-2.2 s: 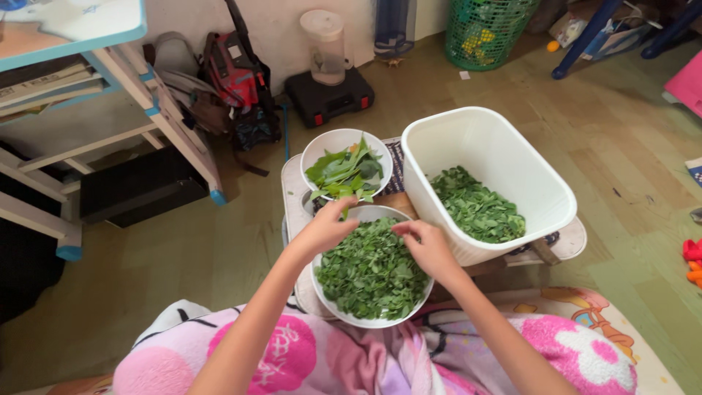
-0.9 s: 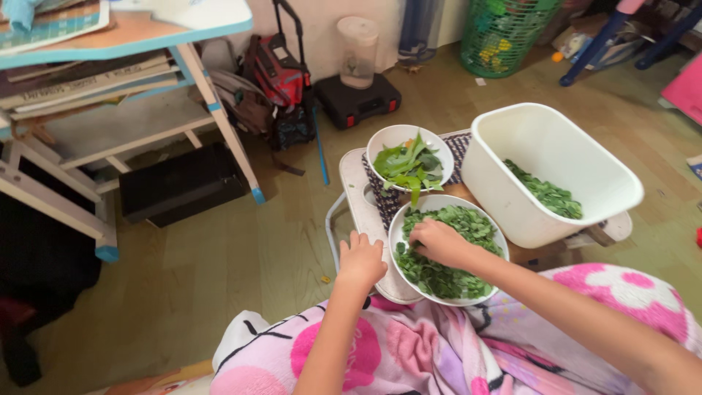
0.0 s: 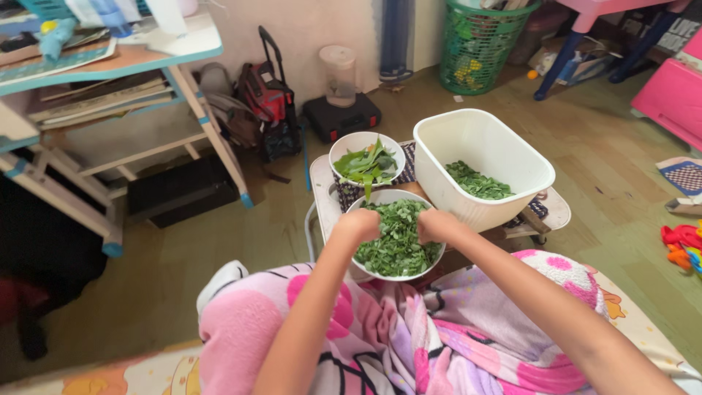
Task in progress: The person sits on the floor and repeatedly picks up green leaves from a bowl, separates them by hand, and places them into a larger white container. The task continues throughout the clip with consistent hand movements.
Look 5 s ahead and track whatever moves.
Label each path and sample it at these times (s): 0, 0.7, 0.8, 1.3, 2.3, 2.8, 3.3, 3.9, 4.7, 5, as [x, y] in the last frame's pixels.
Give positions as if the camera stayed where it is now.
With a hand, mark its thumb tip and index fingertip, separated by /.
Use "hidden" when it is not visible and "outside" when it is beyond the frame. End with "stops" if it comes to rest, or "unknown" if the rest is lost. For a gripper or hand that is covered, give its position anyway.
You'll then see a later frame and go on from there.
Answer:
small green leaf sprig: hidden [405, 221] [393, 212] [373, 215] [375, 222] [369, 222] [365, 236] hidden hidden hidden
left hand: [370, 232]/[370, 230] [375, 188]/[360, 172] [380, 204]/[382, 200] [365, 210]/[365, 226] [371, 220]/[371, 232] [361, 216]/[371, 220] [366, 221]/[372, 230] [386, 183]/[381, 200] [408, 209]/[416, 194] [370, 227]/[376, 208]
right hand: [424, 243]/[424, 236] [410, 213]/[402, 215] [406, 207]/[398, 208] [383, 204]/[373, 211] [385, 217]/[378, 217] [380, 222]/[375, 218] [382, 206]/[377, 197] [398, 215]/[398, 212] [398, 231]/[397, 214] [398, 218]/[384, 200]

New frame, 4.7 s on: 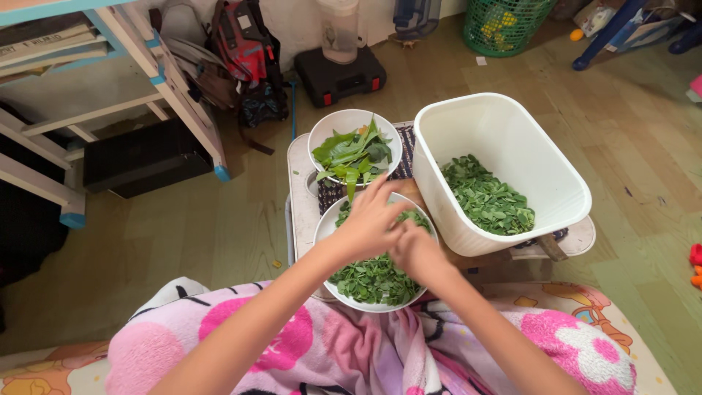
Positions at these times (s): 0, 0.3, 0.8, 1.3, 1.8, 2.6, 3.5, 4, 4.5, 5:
small green leaf sprig: hidden hidden hidden hidden hidden [384, 233] [365, 248] [370, 253] hidden hidden
left hand: [399, 229]/[411, 210] [354, 241]/[363, 217] [363, 243]/[360, 240] [360, 230]/[357, 231] [356, 231]/[357, 226] [376, 237]/[382, 249] [370, 230]/[376, 244] [368, 237]/[380, 244] [412, 175]/[422, 188] [511, 167]/[513, 185]
right hand: [388, 247]/[389, 225] [387, 238]/[371, 213] [430, 227]/[424, 222] [417, 218]/[412, 215] [412, 220]/[408, 199] [389, 220]/[387, 201] [387, 214]/[383, 209] [375, 239]/[356, 219] [400, 265]/[388, 266] [401, 263]/[400, 258]

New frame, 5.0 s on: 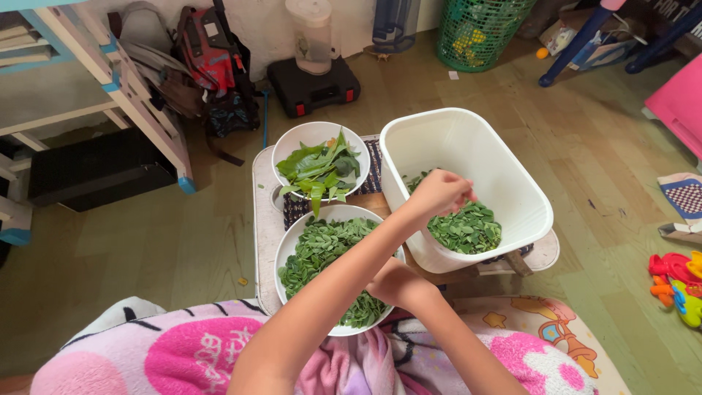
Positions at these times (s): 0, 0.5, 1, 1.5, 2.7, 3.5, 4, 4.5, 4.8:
small green leaf sprig: hidden hidden hidden hidden [332, 251] [334, 262] [400, 206] hidden hidden
left hand: [473, 182]/[475, 200] [401, 185]/[397, 186] [317, 254]/[316, 234] [314, 248]/[311, 245] [325, 237]/[330, 239] [340, 250]/[340, 257] [401, 192]/[400, 207] [391, 168]/[400, 154] [324, 214]/[328, 211]
right hand: [366, 279]/[366, 274] [393, 259]/[374, 248] [372, 232]/[368, 221] [343, 238]/[342, 231] [331, 258]/[326, 251] [349, 242]/[352, 244] [366, 236]/[367, 231] [380, 250]/[369, 239] [363, 277]/[342, 261]

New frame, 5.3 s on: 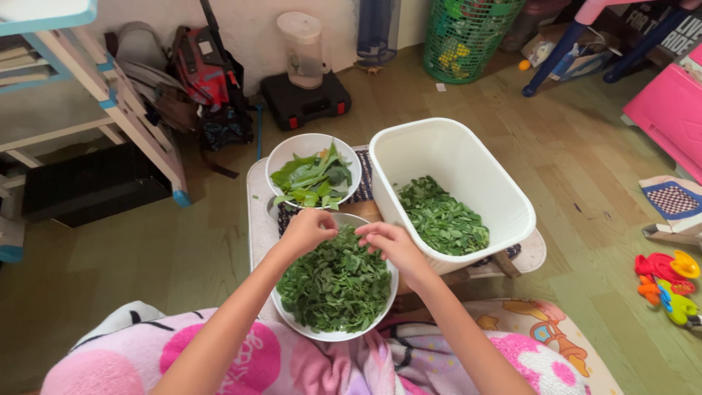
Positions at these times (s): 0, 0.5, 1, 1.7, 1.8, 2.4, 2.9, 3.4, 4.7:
small green leaf sprig: [347, 233] [345, 239] [343, 244] [333, 253] [337, 257] [333, 255] [341, 209] hidden hidden
left hand: [335, 234]/[333, 233] [339, 237]/[341, 236] [340, 234]/[350, 245] [332, 238]/[347, 250] [340, 240]/[353, 257] [329, 234]/[342, 238] [336, 188]/[344, 205] [450, 174]/[463, 184] [317, 230]/[325, 241]
right hand: [370, 239]/[358, 235] [351, 231]/[346, 231] [355, 228]/[347, 230] [356, 226]/[349, 228] [353, 227]/[346, 230] [332, 246]/[326, 240] [359, 238]/[353, 222] [367, 242]/[367, 234] [331, 236]/[324, 235]

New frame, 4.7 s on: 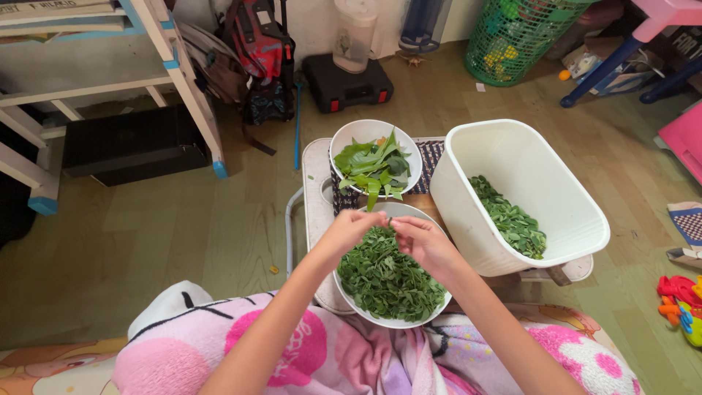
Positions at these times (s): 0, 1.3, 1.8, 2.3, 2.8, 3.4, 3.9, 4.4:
small green leaf sprig: [388, 222] [402, 238] [410, 238] [404, 235] [401, 233] [405, 238] [383, 253] [393, 248]
left hand: [382, 217]/[385, 230] [390, 230]/[402, 244] [406, 234]/[418, 242] [397, 233]/[407, 242] [388, 231]/[401, 239] [404, 243]/[410, 249] [390, 233]/[399, 243] [399, 238]/[409, 244]
right hand: [399, 225]/[391, 223] [408, 241]/[406, 230] [417, 238]/[417, 231] [414, 234]/[414, 230] [412, 232]/[409, 229] [416, 229]/[417, 234] [419, 232]/[419, 236] [417, 235]/[416, 237]

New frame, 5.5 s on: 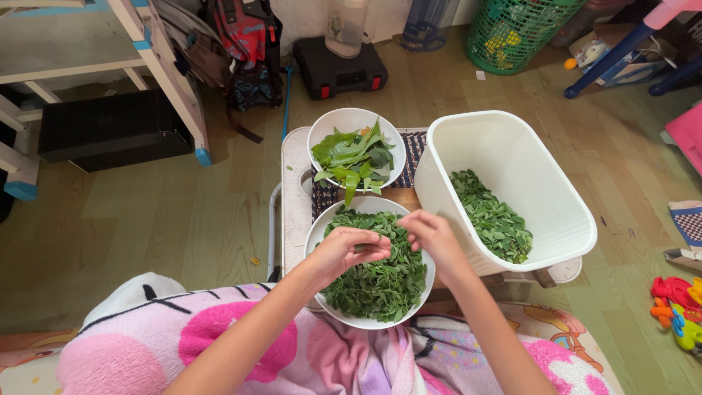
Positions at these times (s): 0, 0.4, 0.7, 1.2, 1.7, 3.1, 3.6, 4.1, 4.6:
left hand: [374, 236]/[385, 241] [355, 226]/[367, 231] [358, 231]/[366, 236] [366, 234]/[381, 241] [356, 217]/[373, 226] [362, 227]/[365, 226] [362, 233]/[360, 240] [363, 227]/[358, 240] [349, 222]/[360, 230]
right hand: [405, 222]/[399, 225] [398, 223]/[396, 224] [378, 238]/[374, 232] [381, 234]/[377, 227] [390, 232]/[379, 218] [384, 236]/[384, 239] [380, 226]/[371, 224] [371, 234]/[367, 222] [372, 235]/[364, 231]

